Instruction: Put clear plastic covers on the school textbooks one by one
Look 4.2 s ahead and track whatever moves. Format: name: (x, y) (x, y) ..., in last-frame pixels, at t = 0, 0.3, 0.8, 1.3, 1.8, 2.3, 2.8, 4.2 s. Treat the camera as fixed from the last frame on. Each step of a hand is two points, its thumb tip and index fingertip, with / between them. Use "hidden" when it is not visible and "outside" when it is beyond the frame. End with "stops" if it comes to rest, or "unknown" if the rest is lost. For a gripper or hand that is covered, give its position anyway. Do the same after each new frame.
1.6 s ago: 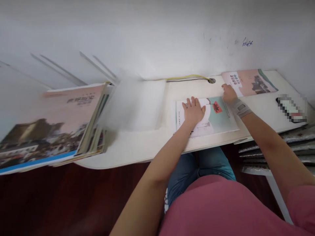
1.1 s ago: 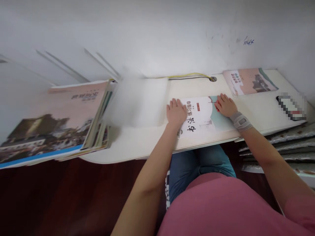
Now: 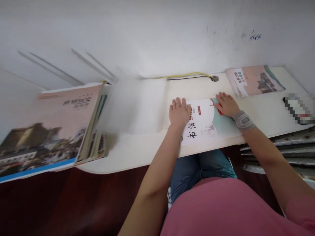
left hand: (188, 106)/(182, 99) (177, 106)/(172, 98) (179, 102)/(176, 94) (177, 102)/(174, 101) (174, 100)/(173, 101) (203, 93)/(204, 97) (203, 92)/(204, 96) (201, 95)/(201, 99)
right hand: (214, 104)/(215, 96) (221, 100)/(220, 95) (219, 100)/(219, 95) (227, 96)/(226, 98) (228, 92)/(231, 96) (230, 92)/(233, 97) (226, 91)/(225, 90) (210, 96)/(210, 98)

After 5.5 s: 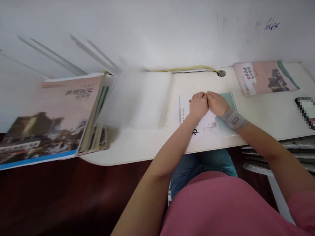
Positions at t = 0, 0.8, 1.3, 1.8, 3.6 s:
white and green calligraphy book in plastic cover: (209, 117) (210, 118) (210, 118) (212, 119) (275, 76)
left hand: (206, 99)/(208, 97) (196, 102)/(193, 95) (186, 93)/(182, 93) (176, 107)/(174, 107) (244, 79)/(242, 75)
right hand: (210, 96)/(207, 95) (223, 98)/(222, 92) (221, 100)/(223, 91) (221, 100)/(223, 91) (266, 115)/(260, 114)

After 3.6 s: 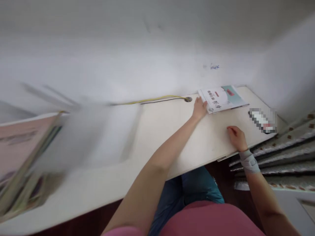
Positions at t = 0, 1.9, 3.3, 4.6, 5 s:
white and green calligraphy book in plastic cover: (223, 98) (216, 103) stops
pink history textbook with blue stripe: (15, 154) (15, 154) outside outside (125, 109)
clear plastic book cover: hidden (138, 108) (181, 131) stops
left hand: (206, 102)/(204, 99) (138, 173)/(153, 161) (31, 186)/(27, 175) unknown
right hand: (230, 129)/(227, 128) (158, 151)/(165, 130) (213, 146)/(213, 136) (209, 145)/(208, 139) (207, 144)/(206, 139)

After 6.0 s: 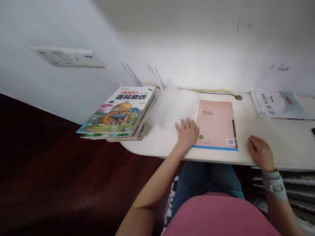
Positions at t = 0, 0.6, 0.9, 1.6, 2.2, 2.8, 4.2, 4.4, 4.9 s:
pink history textbook with blue stripe: (216, 125) (205, 126) (204, 124) (203, 124) (203, 123) (206, 124) (210, 125) (211, 125) (214, 125)
left hand: (198, 128)/(193, 121) (182, 128)/(177, 123) (182, 128)/(179, 124) (182, 130)/(182, 128) (188, 137)/(184, 127) (195, 133)/(195, 125) (242, 144)/(239, 131) unknown
right hand: (249, 143)/(248, 139) (222, 148)/(226, 135) (215, 149)/(216, 135) (215, 148)/(216, 135) (215, 147)/(216, 134) (215, 146)/(218, 132) (249, 139)/(247, 131) (253, 139)/(250, 129) (259, 138)/(261, 127)

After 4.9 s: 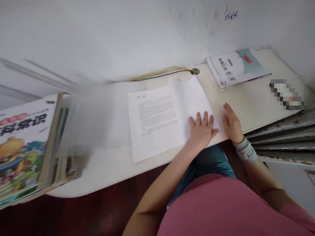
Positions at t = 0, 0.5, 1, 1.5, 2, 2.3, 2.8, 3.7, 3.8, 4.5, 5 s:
clear plastic book cover: (213, 105) (211, 103) (212, 97) (214, 99) (211, 100) (210, 99) (211, 99) (209, 100) (209, 99) (209, 99) (201, 101)
left hand: (217, 130)/(212, 116) (202, 100)/(201, 93) (200, 92)/(199, 82) (203, 133)/(197, 115) unknown
right hand: (224, 116)/(224, 102) (211, 126)/(209, 118) (211, 126)/(207, 118) (218, 119)/(217, 109) (219, 118)/(219, 107) (219, 118)/(219, 107) (219, 118)/(219, 107) (213, 122)/(214, 109) (212, 122)/(213, 109) (214, 122)/(215, 109) (213, 121)/(215, 108)

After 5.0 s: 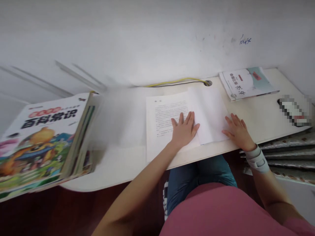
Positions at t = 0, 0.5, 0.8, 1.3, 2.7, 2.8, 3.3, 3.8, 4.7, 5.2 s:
pink history textbook with blue stripe: (188, 122) (185, 126) (185, 125) (185, 125) (185, 125) (185, 124) (186, 126) (186, 127) (186, 127) (183, 131)
left hand: (199, 124)/(194, 112) (196, 130)/(190, 115) (195, 131)/(190, 116) (196, 133)/(191, 119) (205, 136)/(206, 124) (202, 133)/(202, 120) (159, 133)/(148, 123) (150, 134)/(141, 125) (144, 135)/(136, 128) unknown
right hand: (223, 130)/(225, 117) (214, 141)/(206, 134) (216, 139)/(210, 132) (217, 140)/(212, 133) (216, 134)/(216, 123) (206, 144)/(206, 131) (206, 144)/(204, 134) (209, 144)/(206, 135) (193, 123)/(196, 111) (187, 128)/(189, 115)

